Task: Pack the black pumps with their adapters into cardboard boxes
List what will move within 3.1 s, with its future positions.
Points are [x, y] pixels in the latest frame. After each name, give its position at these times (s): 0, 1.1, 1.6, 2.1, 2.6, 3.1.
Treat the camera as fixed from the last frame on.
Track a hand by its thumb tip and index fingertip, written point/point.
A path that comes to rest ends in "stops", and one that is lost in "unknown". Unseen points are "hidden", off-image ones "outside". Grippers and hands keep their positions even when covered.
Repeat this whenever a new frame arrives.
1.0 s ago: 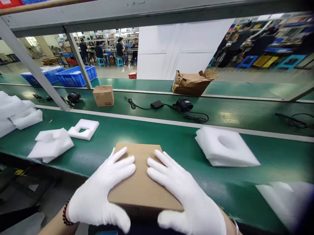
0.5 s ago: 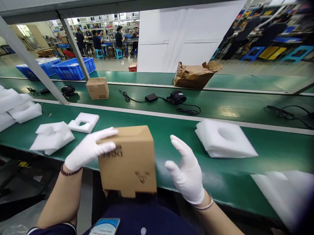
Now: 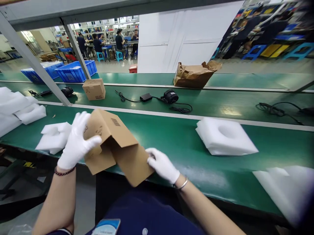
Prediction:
brown cardboard box: [113, 144] [136, 114] [136, 111] stops
white foam insert with slot: [86, 121] [86, 121] [90, 124] [92, 126] [92, 130] [93, 125]
white foam insert with round hole: [227, 132] [227, 132] [227, 132] [230, 131] [213, 126] [170, 135]
right hand: [150, 160]/[143, 154] [148, 108]/[148, 109] [221, 97]/[217, 101] [211, 128]/[215, 129] [210, 121]/[216, 115] [167, 146]/[163, 141]

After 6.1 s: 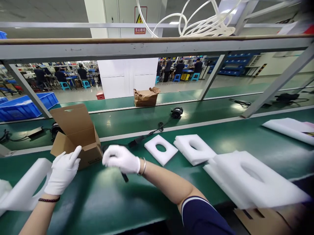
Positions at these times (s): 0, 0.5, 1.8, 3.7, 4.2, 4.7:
white foam insert with slot: [30, 185] [30, 185] [30, 185] [30, 185] [42, 205] [54, 204]
white foam insert with round hole: [161, 149] [161, 149] [161, 149] [83, 178] [82, 181] [84, 178]
black pump: [177, 113] [177, 113] [81, 163] [53, 210] [46, 212] [60, 204]
black power adapter with cable: [136, 142] [147, 170] stops
left hand: [77, 158]/[79, 148] [90, 163]/[90, 150] [86, 168]/[86, 151] unknown
right hand: [105, 164]/[106, 165] [147, 122]/[149, 120] unknown

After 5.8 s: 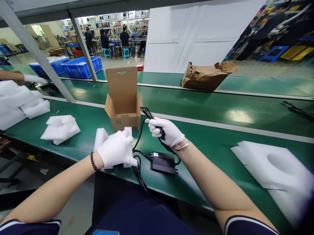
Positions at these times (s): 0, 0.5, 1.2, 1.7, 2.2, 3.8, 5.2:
white foam insert with slot: [102, 145] [101, 150] [101, 150] [101, 150] [101, 150] [114, 92] [116, 112]
white foam insert with round hole: [128, 145] [128, 148] [128, 149] [127, 149] [128, 148] [137, 90] hidden
black pump: [116, 157] [114, 148] [114, 148] [114, 148] [114, 148] [126, 95] hidden
black power adapter with cable: [163, 163] [149, 150] [149, 150] [149, 150] [149, 150] [149, 150] [141, 118]
left hand: [137, 164]/[129, 146] [129, 112]/[126, 130] [123, 130]/[127, 129] [124, 133]/[124, 130] [126, 133]/[126, 128] [117, 98]/[117, 90] [127, 110]/[150, 111]
right hand: [149, 122]/[148, 122] [112, 142]/[117, 141] [150, 148]/[145, 148] [127, 132]/[131, 130] [132, 138]/[129, 131] [135, 85]/[137, 84] [144, 172]/[141, 166]

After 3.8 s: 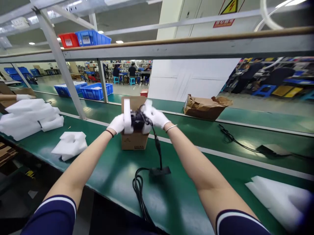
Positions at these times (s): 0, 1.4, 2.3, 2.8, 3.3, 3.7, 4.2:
brown cardboard box: [135, 134] [135, 134] [135, 134] [139, 137] [136, 137] [136, 141] [137, 141]
white foam insert with slot: [128, 116] [134, 144] stops
white foam insert with round hole: [147, 116] hidden [144, 130] stops
black pump: [137, 119] hidden [140, 138] stops
black power adapter with cable: [160, 172] [155, 143] [157, 118] [138, 129] [141, 138] [146, 138] [144, 137]
left hand: [128, 121]/[129, 114] [141, 133]/[159, 136] [137, 143]/[138, 128] [142, 151]/[148, 141] [143, 154]/[139, 148] [140, 151]/[154, 129] [144, 145]/[144, 135]
right hand: [145, 112]/[146, 111] [155, 200]/[150, 194] [155, 124]/[160, 116] [137, 129]/[135, 127] [125, 133]/[128, 130] [153, 145]/[159, 147] [149, 134]/[149, 137]

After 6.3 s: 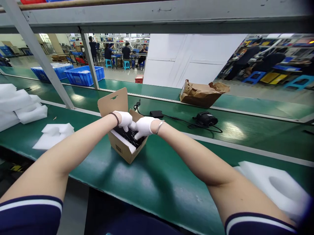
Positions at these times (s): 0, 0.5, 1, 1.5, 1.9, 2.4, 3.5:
brown cardboard box: [126, 136] [126, 136] [127, 132] [131, 147] [128, 146] [128, 147] [171, 140]
left hand: [127, 133]/[127, 130] [120, 137]/[116, 118] [138, 147]/[132, 134] [112, 150]/[102, 137] [120, 159]/[115, 151] [122, 163]/[118, 158] unknown
right hand: [134, 140]/[136, 133] [133, 140]/[129, 129] [138, 118]/[136, 106] [140, 128]/[137, 130] [142, 154]/[138, 141] [138, 158]/[139, 154] [160, 154]/[164, 144]

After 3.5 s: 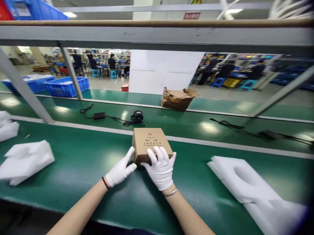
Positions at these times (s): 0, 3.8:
brown cardboard box: [151, 145] [148, 117]
right hand: [142, 161]/[145, 150] outside/[159, 218]

